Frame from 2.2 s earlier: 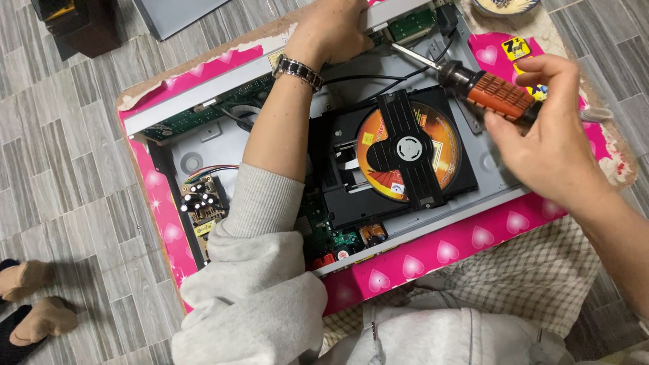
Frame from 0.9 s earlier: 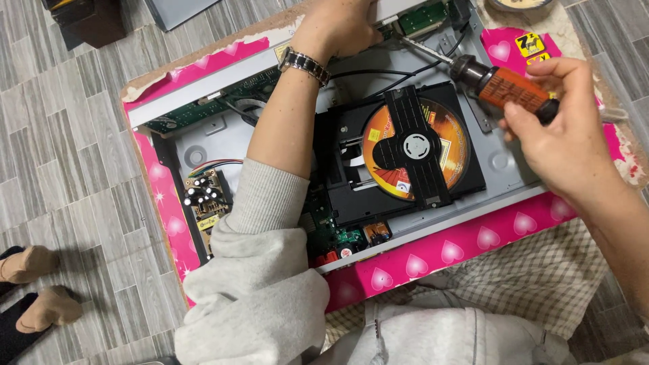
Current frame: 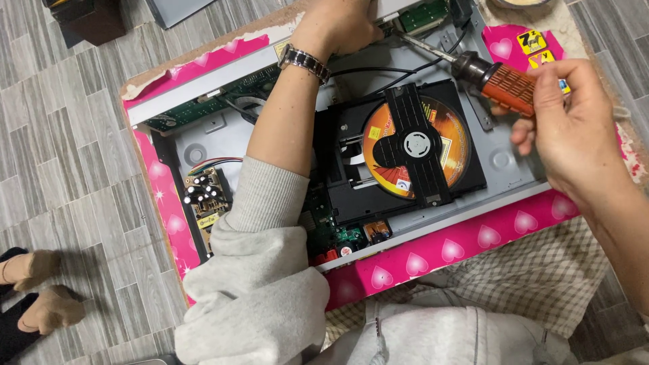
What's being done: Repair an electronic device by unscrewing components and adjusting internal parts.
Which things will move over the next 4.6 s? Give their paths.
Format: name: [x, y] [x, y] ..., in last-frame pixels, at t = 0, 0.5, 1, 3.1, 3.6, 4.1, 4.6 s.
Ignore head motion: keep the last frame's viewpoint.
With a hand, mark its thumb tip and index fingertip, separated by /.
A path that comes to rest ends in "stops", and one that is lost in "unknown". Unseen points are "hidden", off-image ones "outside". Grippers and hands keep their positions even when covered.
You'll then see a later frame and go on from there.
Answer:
orange and black screwdriver: [484, 77] [481, 77] [481, 77] hidden hidden [579, 208] [561, 269]
left hand: [375, 35]/[366, 19] [375, 32]/[366, 18] [373, 33]/[365, 21] [404, 19]/[412, 8] [401, 23]/[406, 27] [426, 215]/[433, 212] [437, 292]/[435, 281]
right hand: [528, 88]/[536, 70] [512, 100]/[529, 77] [517, 96]/[536, 67] unknown

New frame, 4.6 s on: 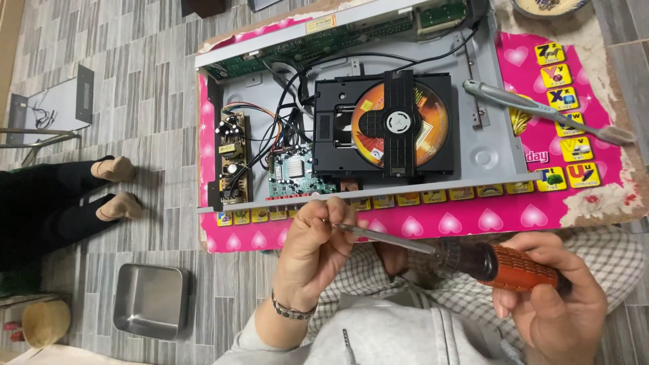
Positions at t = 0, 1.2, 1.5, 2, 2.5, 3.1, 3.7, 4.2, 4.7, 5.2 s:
orange and black screwdriver: [475, 260] [458, 265] [431, 278] [424, 270] [422, 274] [423, 271] [427, 264] [458, 261] [459, 241] [466, 225]
small metal screw: [329, 223] [335, 224] [324, 224] [332, 205] [327, 221] [338, 211] [353, 186] [377, 170] [407, 147] [416, 131]
left hand: [320, 224]/[324, 217] [329, 230]/[326, 221] [319, 227]/[320, 218] [322, 204]/[327, 198] [321, 214]/[321, 214] [326, 208]/[333, 200] [338, 220]/[336, 187] [348, 251]/[335, 174] [304, 138]/[299, 96] [298, 44]/[293, 20]
right hand: [541, 289]/[535, 255] [492, 295]/[496, 258] [447, 317]/[453, 263] [429, 309]/[440, 263] [428, 308]/[436, 269] [429, 310]/[439, 265] [434, 305]/[444, 259] [466, 305]/[474, 255] [462, 281]/[466, 230] [470, 265]/[483, 215]

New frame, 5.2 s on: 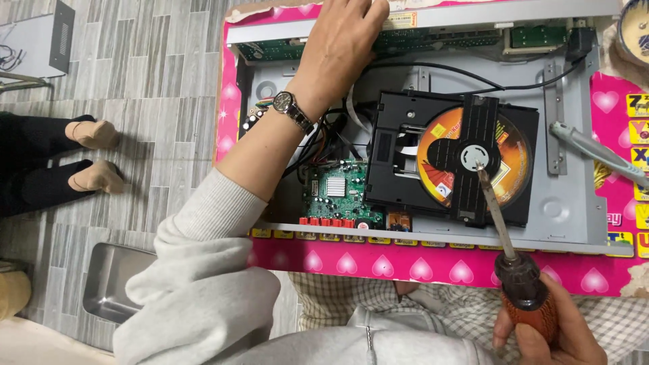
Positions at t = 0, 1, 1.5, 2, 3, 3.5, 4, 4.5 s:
orange and black screwdriver: [521, 283] [509, 224] [481, 143] [458, 115] [544, 156] [471, 120] [452, 111] [465, 105]
small metal screw: [478, 166] [430, 107] [398, 70] [390, 63] [444, 70] [392, 62] [382, 59] [402, 54]
left hand: [367, 39]/[379, 13] [371, 52]/[380, 12] [376, 51]/[373, 32] [371, 45]/[374, 40] [382, 57]/[382, 59] [357, 48]/[359, 16] [357, 24]/[361, 5] unknown
right hand: [522, 328]/[543, 276] [525, 272]/[535, 218] [500, 186]/[506, 138] [476, 152]/[483, 108] [571, 203]/[578, 145] [489, 156]/[493, 112] [468, 148]/[475, 102] [477, 142]/[486, 95]

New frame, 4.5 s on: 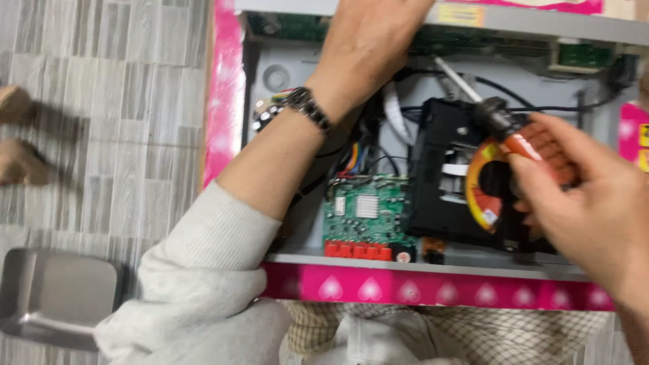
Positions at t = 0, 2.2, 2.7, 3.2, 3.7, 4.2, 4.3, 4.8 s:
orange and black screwdriver: [503, 126] [487, 126] [487, 118] [491, 130] [486, 137] stops
small metal screw: [437, 59] [414, 54] [415, 52] [416, 59] [413, 66] [410, 65] [410, 70] [410, 73]
right hand: [515, 167]/[526, 117] [509, 170]/[502, 128] [504, 156]/[497, 120] [514, 174]/[507, 134] [513, 181]/[507, 140] [510, 178]/[508, 137] [512, 182]/[507, 138] [506, 182]/[512, 136]

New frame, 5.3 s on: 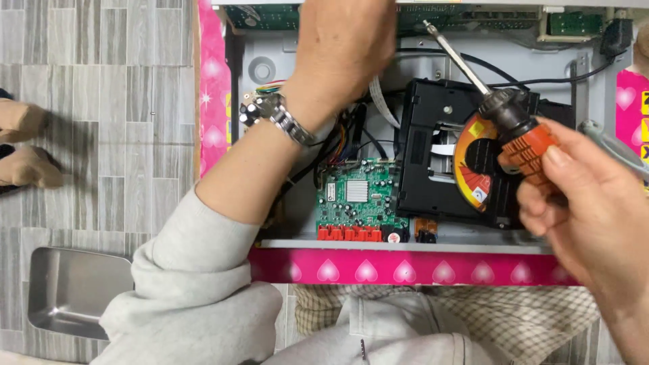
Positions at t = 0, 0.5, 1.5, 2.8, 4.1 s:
orange and black screwdriver: [512, 120] [467, 148] [521, 156] [402, 140] [381, 113]
small metal screw: [426, 23] [460, 14] outside [351, 27] [345, 20]
left hand: [391, 13]/[399, 1] [524, 101]/[468, 51] [346, 49]/[349, 40] [339, 52]/[330, 41] [343, 52]/[335, 52]
right hand: [546, 158]/[526, 123] [490, 199]/[469, 153] [544, 221]/[530, 159] [434, 194]/[412, 151] [389, 164]/[401, 117]

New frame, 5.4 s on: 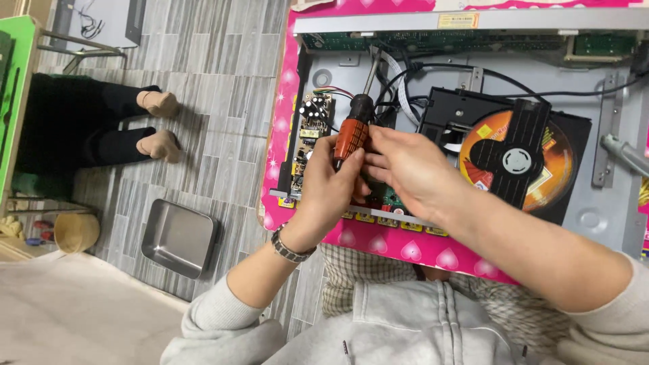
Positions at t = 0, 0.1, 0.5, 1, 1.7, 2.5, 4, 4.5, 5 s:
orange and black screwdriver: [358, 117] [357, 118] [360, 123] [360, 121] [350, 123] [353, 125] [342, 124] [343, 129] [336, 125]
left hand: [357, 150]/[346, 143] [358, 154]/[343, 141] [356, 174]/[344, 139] [355, 160]/[342, 136] [356, 158]/[335, 126] [366, 155]/[362, 125] [346, 162]/[335, 132] [348, 161]/[320, 130] [342, 159]/[331, 130]
right hand: [370, 126]/[365, 120] [371, 127]/[367, 124] [367, 125]/[375, 121] [363, 120]/[372, 117] [396, 83]/[385, 77] [333, 107]/[361, 119] [337, 115]/[358, 111] [342, 113]/[357, 112] [338, 112]/[352, 112]

